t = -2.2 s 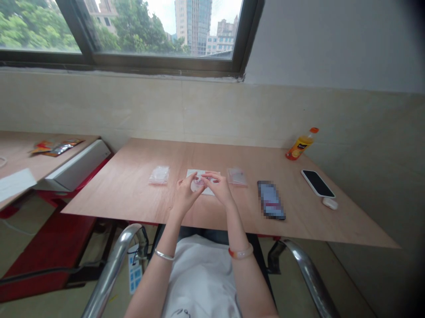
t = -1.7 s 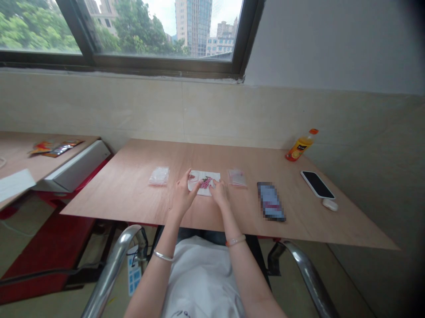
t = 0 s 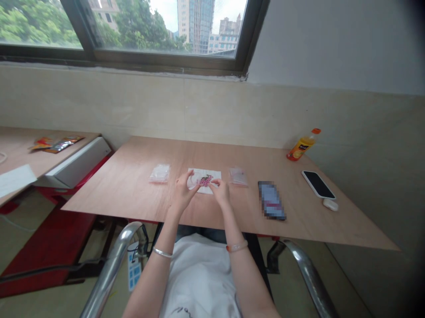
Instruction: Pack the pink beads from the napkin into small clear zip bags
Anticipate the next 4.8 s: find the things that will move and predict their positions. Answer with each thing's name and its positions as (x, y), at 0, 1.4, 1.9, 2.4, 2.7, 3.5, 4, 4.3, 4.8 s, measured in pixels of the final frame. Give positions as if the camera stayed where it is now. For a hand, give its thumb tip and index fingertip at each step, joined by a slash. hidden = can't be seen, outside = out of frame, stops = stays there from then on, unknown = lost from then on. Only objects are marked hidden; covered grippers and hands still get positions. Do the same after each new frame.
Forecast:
small clear zip bag: (193, 182) (196, 182) (196, 181) (194, 182) (196, 182) (206, 191) (211, 188) (212, 190) (214, 184)
left hand: (199, 183)/(194, 171) (202, 184)/(198, 171) (201, 184)/(197, 171) (200, 184)/(195, 171) (203, 184)/(198, 170) (202, 176)/(204, 177) (205, 173)/(204, 178) (204, 173)/(202, 178) (208, 175)/(206, 177)
right hand: (210, 183)/(210, 183) (214, 170)/(212, 170) (201, 166)/(203, 163) (205, 166)/(203, 165) (198, 171)/(198, 170) (213, 179)/(214, 181) (221, 182)/(221, 172) (215, 190)/(214, 182) (223, 180)/(222, 180)

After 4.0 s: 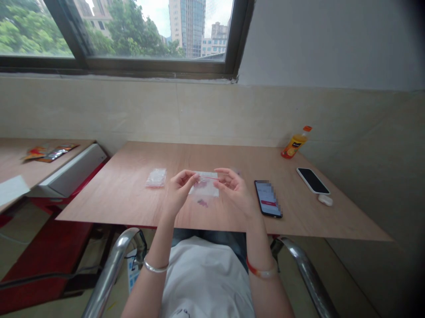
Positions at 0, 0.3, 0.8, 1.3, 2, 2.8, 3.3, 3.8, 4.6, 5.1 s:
small clear zip bag: (205, 190) (206, 192) (208, 186) (207, 184) (210, 188) (211, 191) (210, 194) (210, 198) (211, 198) (211, 192)
left hand: (198, 175)/(198, 180) (197, 175)/(197, 180) (201, 177)/(200, 179) (198, 174)/(198, 174) (203, 179)/(203, 180) (210, 183)/(210, 184) (212, 186)/(213, 188) (210, 184)/(211, 188) (211, 184)/(214, 188) (215, 180)/(215, 184)
right hand: (214, 183)/(214, 173) (210, 191)/(209, 183) (217, 181)/(215, 181) (219, 174)/(216, 179) (218, 179)/(214, 181) (214, 183)/(210, 187) (212, 185)/(212, 192) (211, 186)/(210, 191) (214, 186)/(212, 191) (217, 185)/(217, 188)

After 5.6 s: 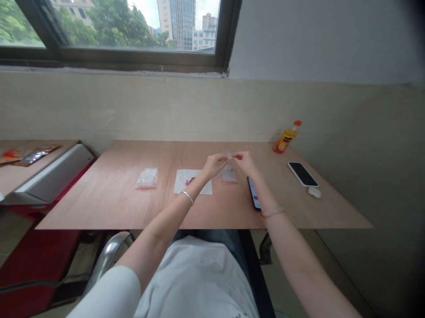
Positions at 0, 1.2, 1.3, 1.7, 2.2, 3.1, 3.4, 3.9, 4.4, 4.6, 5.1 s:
small clear zip bag: hidden (148, 178) (144, 180) (147, 177) (179, 188) (187, 188) (187, 196) (187, 195) (186, 195) (185, 194) (184, 190)
right hand: (234, 159)/(229, 158) (184, 182)/(178, 182) (172, 186)/(166, 186) (156, 183)/(151, 180) (181, 194)/(181, 195) (189, 193)/(186, 192) (187, 198)/(187, 194) (192, 190)/(188, 197) (186, 193)/(187, 195) (188, 190)/(190, 192) (190, 183)/(189, 183)

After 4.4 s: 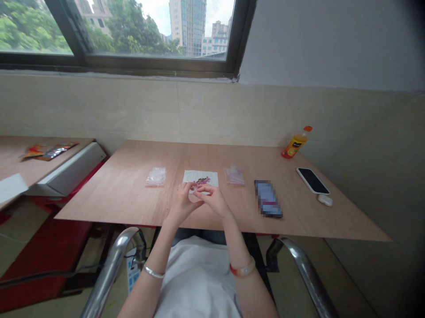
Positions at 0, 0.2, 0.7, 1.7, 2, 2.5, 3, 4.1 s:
small clear zip bag: (195, 194) (194, 193) (192, 189) (187, 187) stops
left hand: (203, 198)/(198, 188) (200, 198)/(197, 185) (197, 194)/(194, 182) (192, 191)/(189, 178) (193, 191)/(190, 178) (195, 192)/(191, 178) stops
right hand: (195, 192)/(195, 194) (196, 189)/(198, 192) (198, 183)/(198, 183) (204, 187)/(204, 187) (206, 180)/(206, 182) (193, 186)/(190, 185) (196, 181)/(193, 180) (210, 179)/(207, 177)

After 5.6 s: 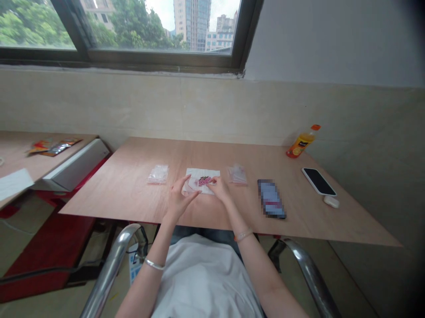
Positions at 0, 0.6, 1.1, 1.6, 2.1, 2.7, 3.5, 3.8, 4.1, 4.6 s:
right hand: (208, 185)/(209, 183) (206, 176)/(205, 177) (195, 178)/(193, 178) (213, 179)/(210, 176) (212, 180)/(210, 180) (213, 179)/(213, 180) (213, 182)/(211, 182) (210, 175)/(211, 177) (198, 182)/(197, 182) (206, 177)/(205, 175)

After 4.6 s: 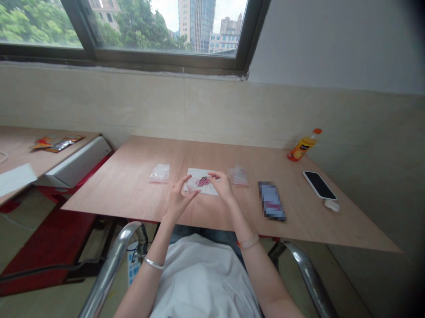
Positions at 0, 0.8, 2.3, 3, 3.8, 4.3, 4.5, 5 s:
small clear zip bag: (191, 185) (191, 184) (192, 185) (190, 185) (194, 186) (201, 192) (204, 192) (205, 192)
left hand: (198, 191)/(191, 177) (197, 190)/(191, 174) (197, 191)/(190, 175) (197, 191)/(191, 176) (198, 191)/(193, 176) (197, 184)/(193, 177) (197, 182)/(198, 185) (200, 182)/(199, 185)
right hand: (208, 177)/(206, 175) (199, 185)/(198, 186) (206, 173)/(208, 170) (202, 173)/(204, 174) (196, 190)/(194, 188) (209, 184)/(207, 187) (212, 185)/(212, 183) (214, 187)/(213, 187)

